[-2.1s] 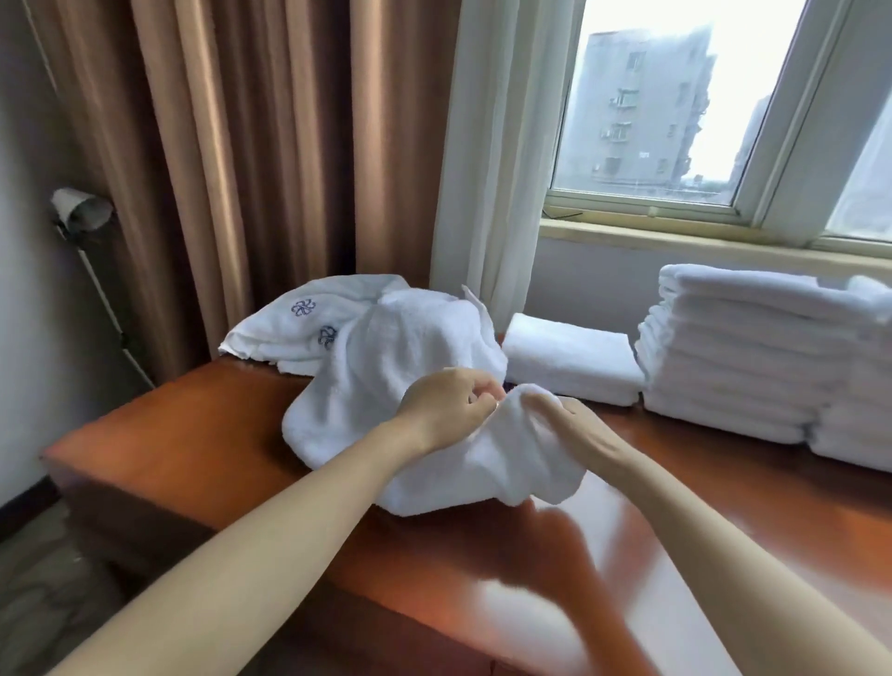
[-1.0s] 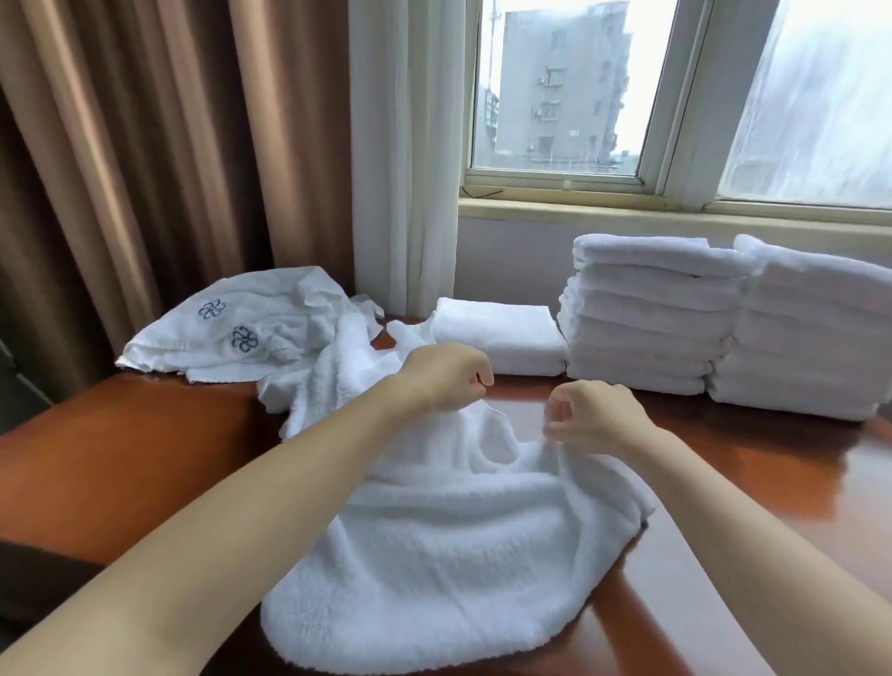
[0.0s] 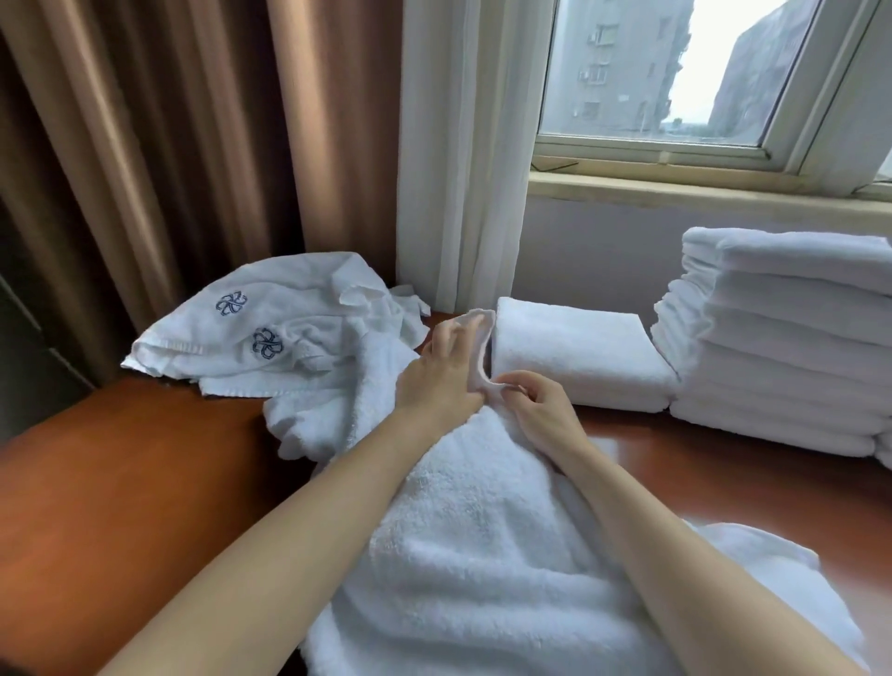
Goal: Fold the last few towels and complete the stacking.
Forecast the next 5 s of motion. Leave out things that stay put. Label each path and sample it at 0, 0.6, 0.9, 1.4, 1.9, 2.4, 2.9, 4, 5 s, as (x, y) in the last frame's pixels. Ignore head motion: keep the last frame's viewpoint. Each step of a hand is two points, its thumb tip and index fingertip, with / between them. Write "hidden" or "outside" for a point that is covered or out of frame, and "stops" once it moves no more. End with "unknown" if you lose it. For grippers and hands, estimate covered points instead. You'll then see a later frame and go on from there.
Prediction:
white towel with red flower emblem: (481, 530) (503, 563) (540, 613) (586, 645) outside (485, 608) (429, 554) (465, 567) (418, 563)
left hand: (483, 391)/(481, 322) (514, 311)/(484, 322) (609, 368)/(588, 316) (618, 187)/(582, 224) (626, 519)/(612, 467) (469, 463)/(456, 418) (383, 369)/(369, 396) (582, 430)/(603, 401) (467, 403)/(455, 411)
right hand: (509, 392)/(491, 385) (562, 342)/(547, 340) (619, 342)/(615, 343) (675, 406)/(696, 452) (641, 440)/(629, 470) (510, 507)/(486, 491) (511, 466)/(529, 481) (605, 439)/(602, 446) (627, 404)/(623, 399)

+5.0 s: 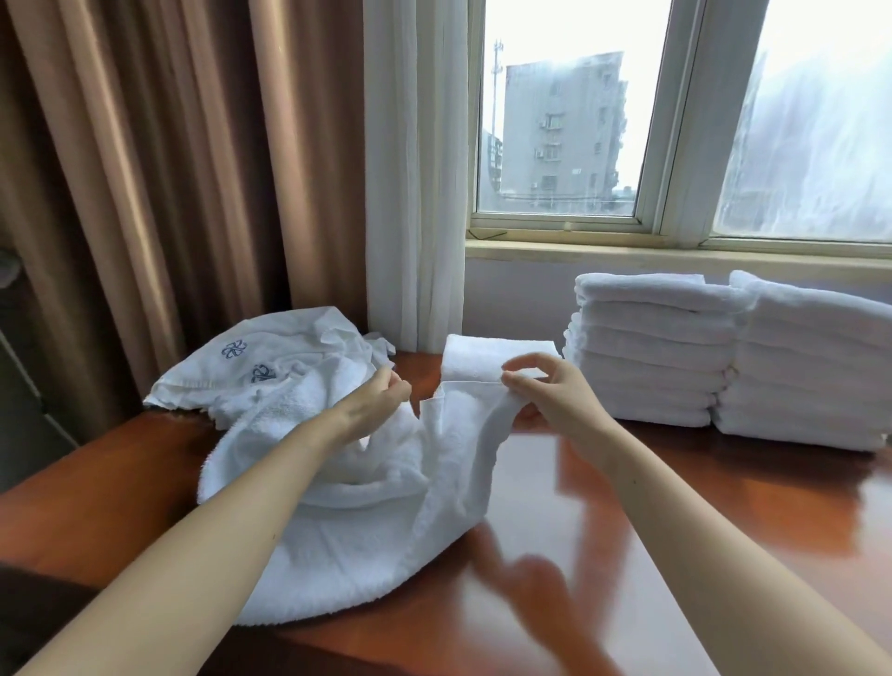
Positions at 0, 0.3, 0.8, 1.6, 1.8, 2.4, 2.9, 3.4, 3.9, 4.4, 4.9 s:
white towel with red flower emblem: (376, 495) (366, 502) (434, 360) (562, 455) (551, 510) (590, 506) (586, 507) (600, 512) (526, 483) (490, 421) (532, 467)
left hand: (408, 390)/(402, 398) (408, 383)/(414, 366) (470, 75)/(457, 62) (519, 298)/(522, 290) (482, 367)/(479, 363) (427, 444)/(424, 441) (428, 453)/(435, 444) (451, 453)/(448, 446) (449, 306)/(467, 308) (457, 215)/(473, 215) (501, 270)/(512, 254)
right hand: (503, 377)/(502, 374) (473, 373)/(456, 374) (481, 98)/(482, 96) (553, 296)/(548, 296) (507, 371)/(503, 375) (446, 442)/(452, 444) (442, 454)/(441, 451) (452, 445)/(456, 448) (450, 323)/(480, 353) (526, 277)/(585, 310) (569, 315)/(576, 318)

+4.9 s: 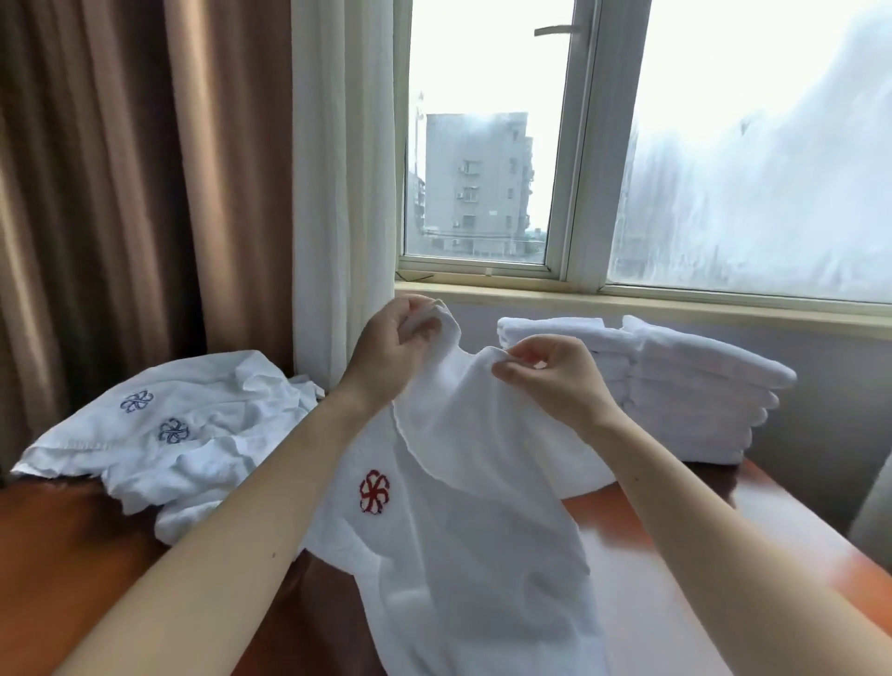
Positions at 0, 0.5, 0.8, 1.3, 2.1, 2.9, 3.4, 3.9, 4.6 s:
white towel with red flower emblem: (467, 509) (478, 532) (479, 496) (468, 484) (525, 433) (514, 419) (518, 346) (493, 480) (479, 577)
left hand: (433, 324)/(442, 310) (476, 390)/(472, 382) (441, 338)/(436, 333) (424, 329)/(424, 323) (356, 265)/(366, 267) (332, 181)/(342, 190) (360, 199)/(369, 208) (317, 365)/(315, 405) (343, 483)/(338, 516)
right hand: (494, 364)/(500, 367) (480, 388)/(487, 379) (510, 393)/(526, 377) (555, 379)/(578, 379) (658, 287)/(662, 274) (721, 201)/(727, 214) (704, 219)/(709, 229) (675, 351)/(677, 365) (608, 492)/(610, 505)

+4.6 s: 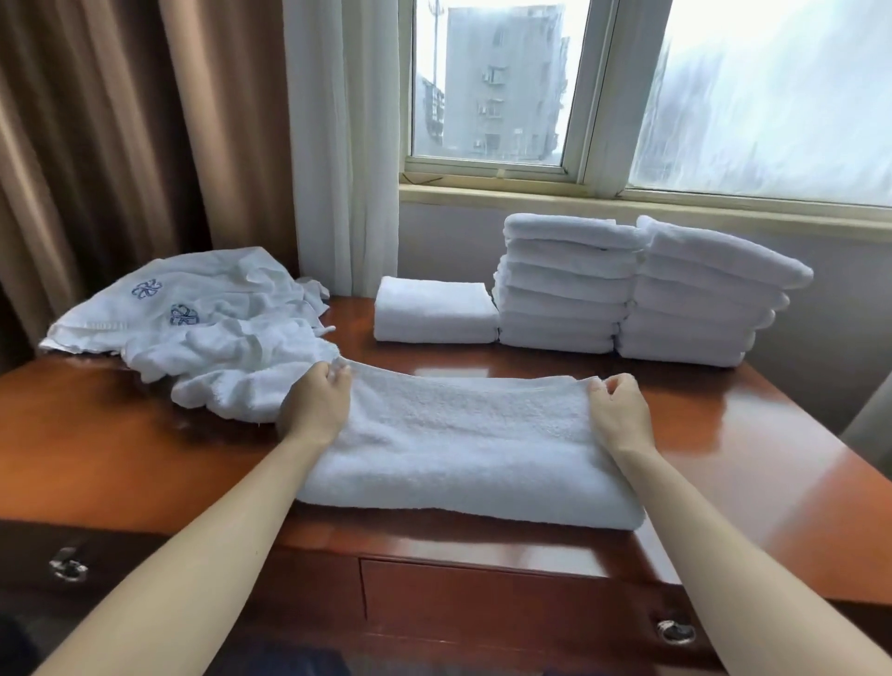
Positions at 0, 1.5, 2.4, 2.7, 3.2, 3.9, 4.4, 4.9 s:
white towel with red flower emblem: (467, 446) (469, 426) (503, 407) (499, 403) (497, 403) (511, 412) (504, 429) (490, 474)
left hand: (340, 360)/(336, 390) (354, 361)/(349, 360) (386, 354)/(382, 352) (399, 344)/(387, 370) (394, 379)/(382, 363) (421, 392)/(426, 372) (506, 390)/(488, 412) (491, 427)/(493, 403)
right hand: (597, 377)/(598, 391) (588, 378)/(603, 389) (611, 364)/(627, 373) (613, 364)/(633, 370) (621, 403)/(626, 387) (609, 410)/(598, 392) (567, 408)/(553, 423) (518, 450)/(495, 463)

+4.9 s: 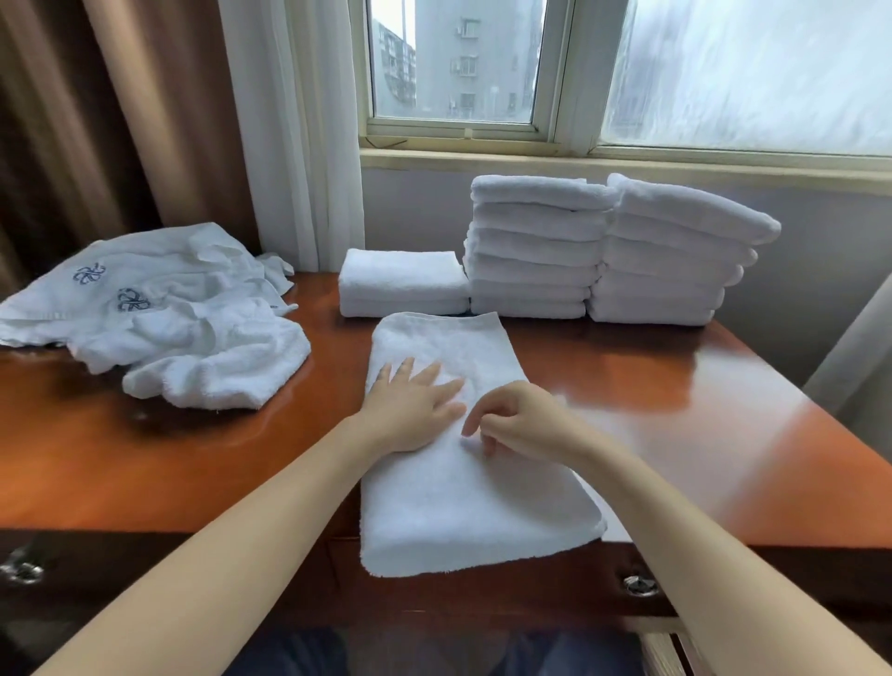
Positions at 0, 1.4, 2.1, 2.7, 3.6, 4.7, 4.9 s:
white towel with red flower emblem: (460, 446) (455, 438) (458, 453) (458, 353) (460, 368) stops
left hand: (460, 400)/(462, 375) (421, 522)/(438, 456) (375, 470)/(388, 447) (400, 286)/(405, 293) (418, 329)/(401, 335) (411, 360)/(412, 338) (413, 360)/(412, 339)
right hand: (486, 422)/(462, 435) (511, 494)/(488, 458) (538, 464)/(530, 457) (527, 301)/(516, 306) (514, 334)/(528, 342) (511, 364)/(504, 351) (513, 363)/(504, 353)

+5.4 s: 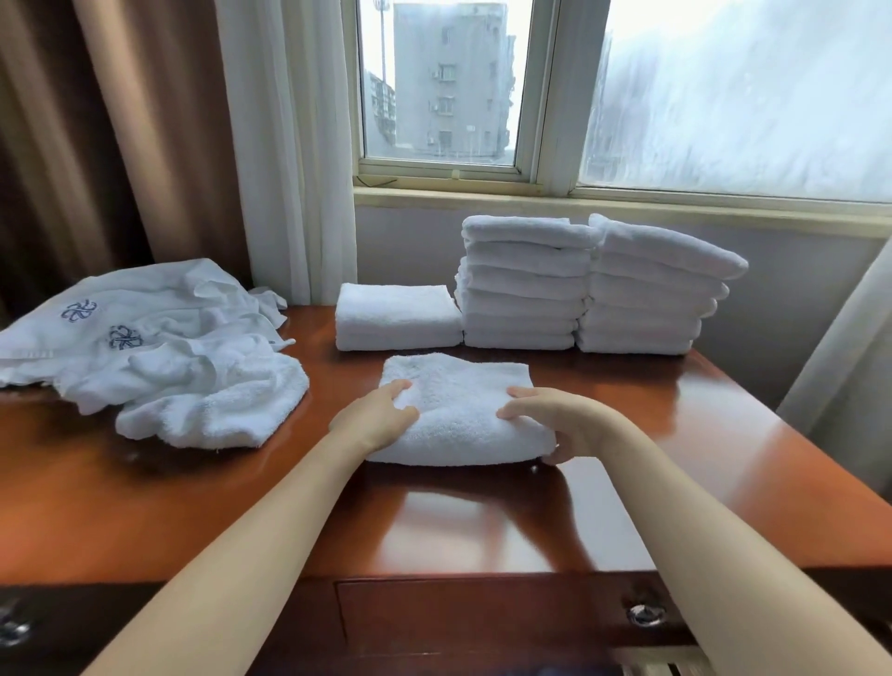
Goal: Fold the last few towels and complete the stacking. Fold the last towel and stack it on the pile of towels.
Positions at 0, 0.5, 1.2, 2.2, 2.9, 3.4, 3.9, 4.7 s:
white towel with red flower emblem: (460, 410) (418, 365) (388, 259) (396, 293) (396, 285) stops
plain white terry towel: (205, 390) (205, 390) (205, 390) (205, 390) (205, 390) (208, 391) (214, 400) (393, 397)
left hand: (410, 403)/(410, 375) (363, 375)/(374, 325) (350, 264)/(350, 230) (363, 282)/(375, 275) (274, 332)/(285, 322) (186, 410)/(218, 371) (227, 418)/(247, 374) (434, 417)/(445, 398)
right hand: (500, 415)/(502, 390) (471, 376)/(464, 330) (439, 262)/(424, 237) (439, 290)/(433, 294) (365, 338)/(342, 325) (262, 416)/(232, 380) (267, 398)/(287, 412) (468, 412)/(474, 406)

